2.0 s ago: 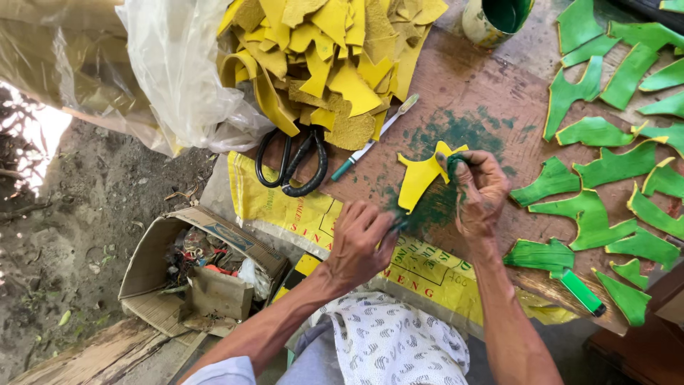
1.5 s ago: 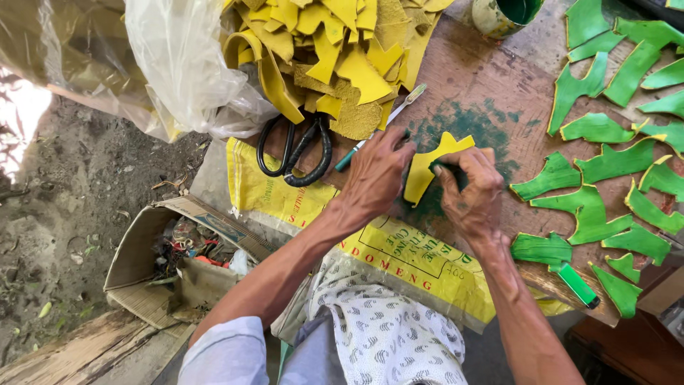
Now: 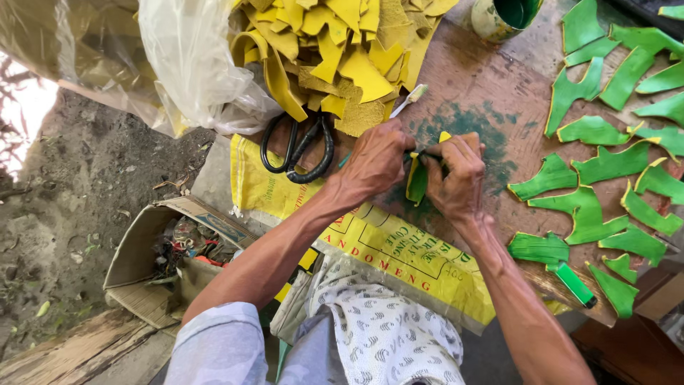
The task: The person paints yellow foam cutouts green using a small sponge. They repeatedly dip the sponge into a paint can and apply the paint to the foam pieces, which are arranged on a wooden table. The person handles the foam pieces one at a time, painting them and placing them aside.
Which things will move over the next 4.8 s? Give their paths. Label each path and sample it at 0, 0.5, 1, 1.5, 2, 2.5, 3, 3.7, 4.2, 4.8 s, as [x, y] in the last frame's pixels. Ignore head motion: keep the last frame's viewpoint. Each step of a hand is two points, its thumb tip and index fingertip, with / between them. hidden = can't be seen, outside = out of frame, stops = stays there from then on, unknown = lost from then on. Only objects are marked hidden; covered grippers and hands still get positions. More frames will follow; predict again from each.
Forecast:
yellow foam cutout with green paint: [421, 171] [432, 163] [419, 171] [419, 169] [422, 170] [438, 157] stops
small green-stained sponge: [431, 159] [415, 205] [423, 158] [423, 156] [425, 164] [485, 153] [443, 185] [452, 179] [472, 153] [455, 166]
left hand: [400, 158]/[410, 150] [398, 160]/[409, 149] [394, 149]/[406, 127] [392, 150]/[403, 130] [395, 154]/[407, 144] [416, 197]/[420, 145] [426, 205]/[414, 157] stops
right hand: [425, 165]/[429, 166] [411, 200]/[413, 199] [418, 155]/[423, 154] [419, 156]/[422, 153] [429, 155]/[434, 155] [475, 144]/[484, 141] [444, 172]/[446, 170] [459, 166]/[453, 171] [456, 148]/[462, 148] [455, 155]/[458, 156]

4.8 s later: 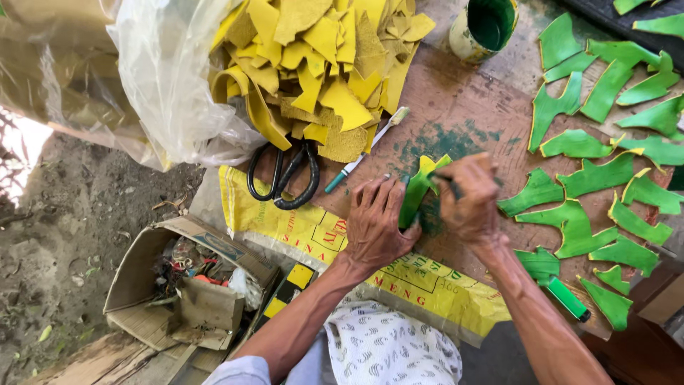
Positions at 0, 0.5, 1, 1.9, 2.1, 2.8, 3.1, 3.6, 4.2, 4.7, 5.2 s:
small green-stained sponge: [445, 183] [462, 170] [431, 170] [432, 186] [436, 182] [444, 157] [464, 161] [458, 180] [475, 196] [415, 222] [415, 212]
left hand: [415, 219]/[402, 181] [414, 221]/[402, 183] [415, 220]/[403, 183] [419, 218]/[400, 180] [419, 216]/[400, 178] [418, 219]/[400, 182] [418, 218]/[400, 182] [418, 219]/[399, 182] [388, 234]/[377, 202] [399, 231]/[378, 191] [405, 232]/[381, 177]
right hand: [444, 172]/[447, 174] [453, 161]/[456, 164] [429, 171]/[431, 168] [426, 179]/[430, 177] [429, 167]/[435, 166] [437, 153]/[440, 154] [452, 164]/[455, 164] [442, 176]/[445, 177] [460, 189]/[467, 187] [409, 218]/[410, 212] [410, 199]/[411, 200]

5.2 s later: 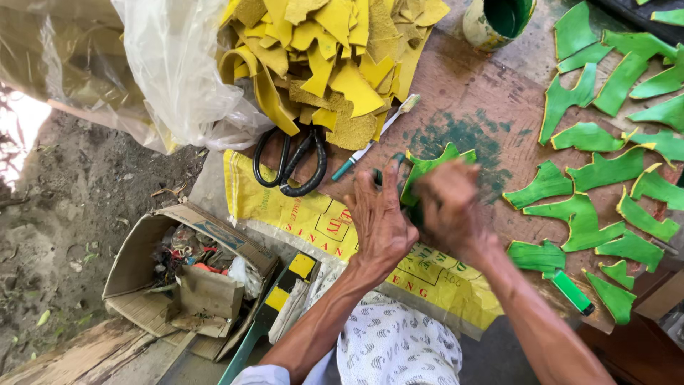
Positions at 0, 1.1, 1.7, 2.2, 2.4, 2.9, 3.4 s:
small green-stained sponge: [421, 199] [424, 179] [426, 197] [471, 156] [449, 169] [431, 190] [485, 130]
right hand: [416, 185]/[418, 186] [419, 177]/[422, 173] [427, 183]/[431, 183] [455, 151]/[462, 148] [438, 166]/[435, 168] [437, 179]/[437, 180] [464, 142]/[469, 145]

